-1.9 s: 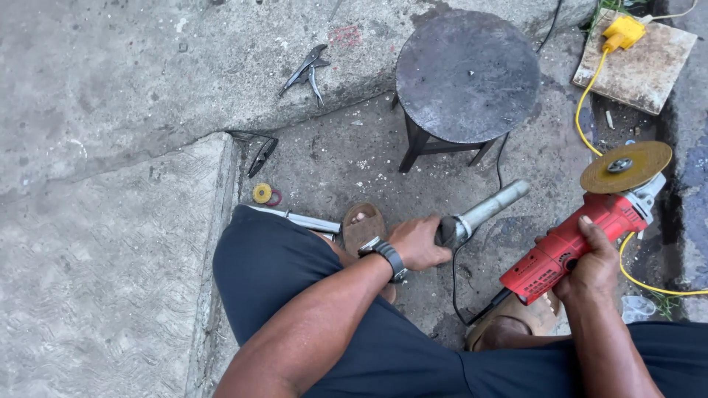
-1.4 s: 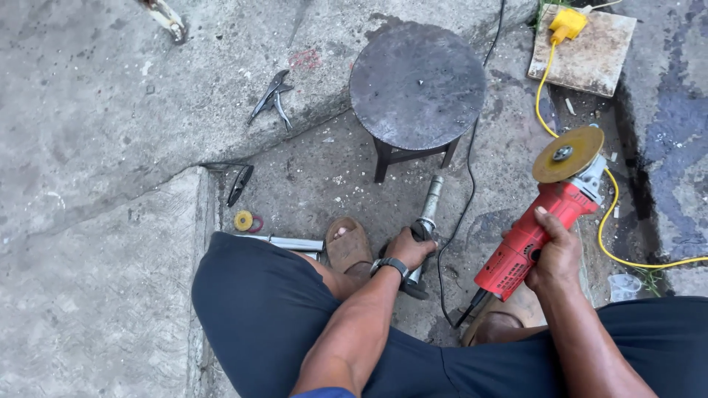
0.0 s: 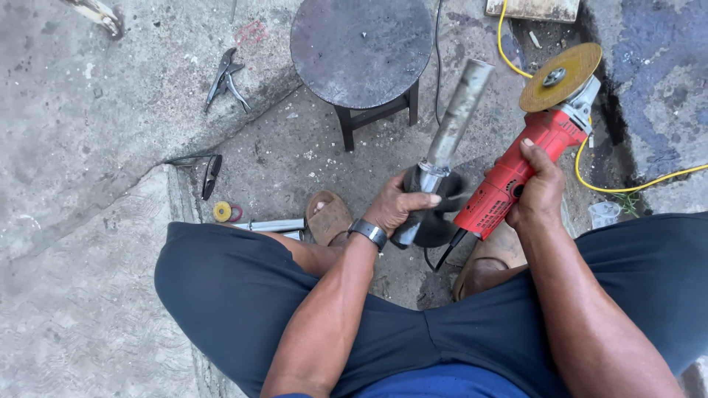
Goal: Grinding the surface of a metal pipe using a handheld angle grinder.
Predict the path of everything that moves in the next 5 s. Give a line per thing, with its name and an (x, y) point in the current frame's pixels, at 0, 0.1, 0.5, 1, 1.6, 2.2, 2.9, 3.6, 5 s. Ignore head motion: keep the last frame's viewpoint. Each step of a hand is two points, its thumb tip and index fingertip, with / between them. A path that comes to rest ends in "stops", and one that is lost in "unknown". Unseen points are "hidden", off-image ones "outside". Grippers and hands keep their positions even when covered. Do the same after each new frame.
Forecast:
left hand: (436, 201)/(428, 181) (427, 193)/(411, 173) (342, 133)/(334, 101) (339, 85)/(329, 59) (325, 122)/(315, 62) (320, 111)/(304, 50) (309, 99)/(292, 42) (422, 243)/(424, 187) (457, 233)/(447, 214)
right hand: (521, 144)/(527, 148) (522, 143)/(528, 147) (514, 143)/(521, 144) (492, 147)/(502, 147) (488, 149)/(496, 149) (486, 150)/(496, 151) (480, 151)/(488, 152) (488, 159)/(482, 166) (490, 165)/(472, 155)

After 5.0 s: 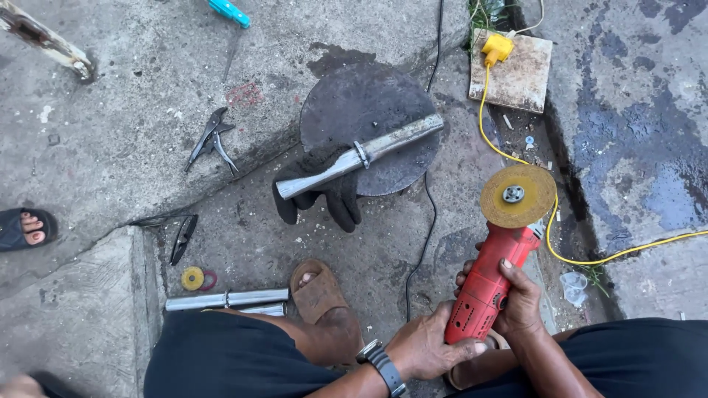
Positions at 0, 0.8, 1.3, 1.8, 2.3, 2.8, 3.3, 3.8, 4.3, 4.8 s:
left hand: (484, 347)/(462, 313) (482, 352)/(463, 311) (474, 345)/(474, 298) (476, 343)/(476, 299) (470, 346)/(478, 302) (474, 337)/(480, 300) (476, 338)/(481, 302) (487, 359)/(492, 328) (485, 375)/(496, 332) (502, 366)/(491, 340)
right hand: (503, 265)/(479, 248) (502, 264)/(479, 248) (524, 260)/(496, 240) (522, 260)/(495, 241) (522, 259)/(495, 240) (522, 260)/(496, 240) (523, 262)/(497, 241) (542, 279)/(512, 250) (552, 288)/(519, 253) (530, 288)/(499, 252)

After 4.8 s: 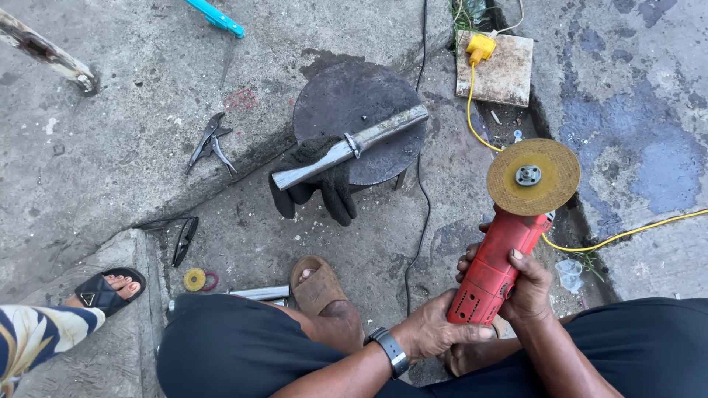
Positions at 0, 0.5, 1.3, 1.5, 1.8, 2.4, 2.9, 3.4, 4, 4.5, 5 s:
left hand: (491, 332)/(482, 313) (497, 322)/(476, 288) (508, 331)/(472, 290) (509, 327)/(473, 287) (503, 324)/(502, 280) (429, 349)/(444, 323) (438, 340)/(448, 313) (461, 338)/(472, 301) (487, 318)/(482, 286) (496, 312)/(511, 284) (507, 320)/(528, 295)
right hand: (513, 257)/(485, 228) (500, 251)/(486, 221) (510, 254)/(490, 227) (511, 249)/(489, 225) (549, 242)/(515, 213) (560, 239)/(526, 214) (514, 261)/(482, 238) (485, 256)/(460, 244) (490, 253)/(472, 251) (517, 254)/(496, 247) (537, 261)/(512, 245)

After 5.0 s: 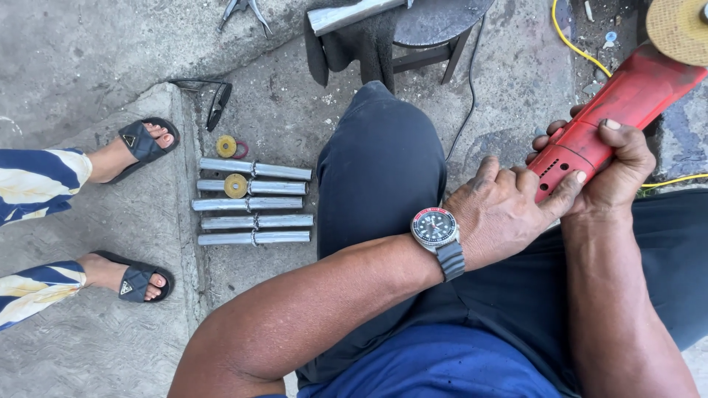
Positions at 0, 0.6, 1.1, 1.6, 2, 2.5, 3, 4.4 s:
left hand: (541, 203)/(578, 175) (524, 202)/(548, 172) (499, 186)/(518, 168) (476, 201)/(496, 189) (465, 230)/(478, 214) (471, 174)/(502, 147) (399, 25)/outside (385, 49)/(363, 15)
right hand: (604, 132)/(576, 119) (582, 129)/(566, 127) (590, 129)/(581, 129) (673, 152)/(650, 98) (635, 115)/(609, 114) (620, 71)/(603, 77) (575, 85)/(589, 76) (598, 51)/(605, 45)

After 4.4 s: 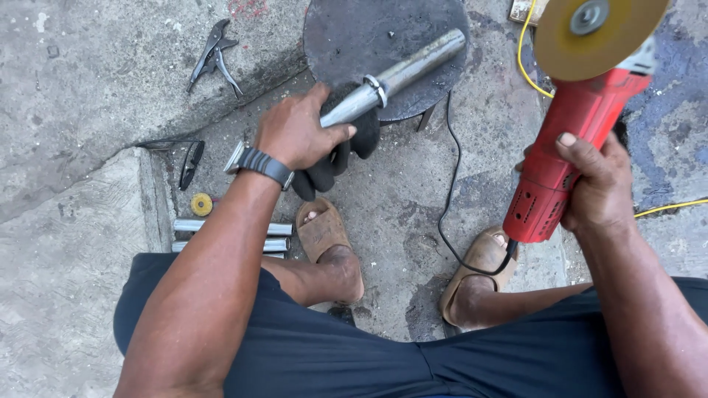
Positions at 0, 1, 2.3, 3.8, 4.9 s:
left hand: (353, 129)/(329, 93) (351, 154)/(332, 117) (358, 163)/(338, 134) (352, 150)/(325, 120) (346, 156)/(327, 134)
right hand: (562, 142)/(569, 129) (526, 131)/(576, 44) (497, 148)/(520, 65) (516, 124)/(552, 38) (526, 111)/(570, 25)

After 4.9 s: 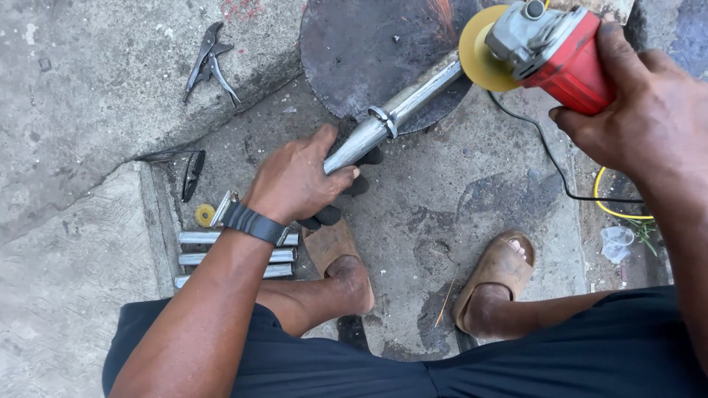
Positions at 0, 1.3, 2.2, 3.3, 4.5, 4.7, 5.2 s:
left hand: (354, 172)/(332, 148) (358, 176)/(336, 151) (356, 180)/(336, 149) (353, 177)/(337, 146) (350, 177)/(333, 143) (351, 179)/(334, 136) (350, 182)/(335, 133)
right hand: (553, 115)/(607, 17) (547, 131)/(591, 35) (529, 146)/(561, 51) (516, 138)/(534, 55) (534, 133)/(565, 40) (579, 105)/(638, 9) (560, 118)/(607, 25)

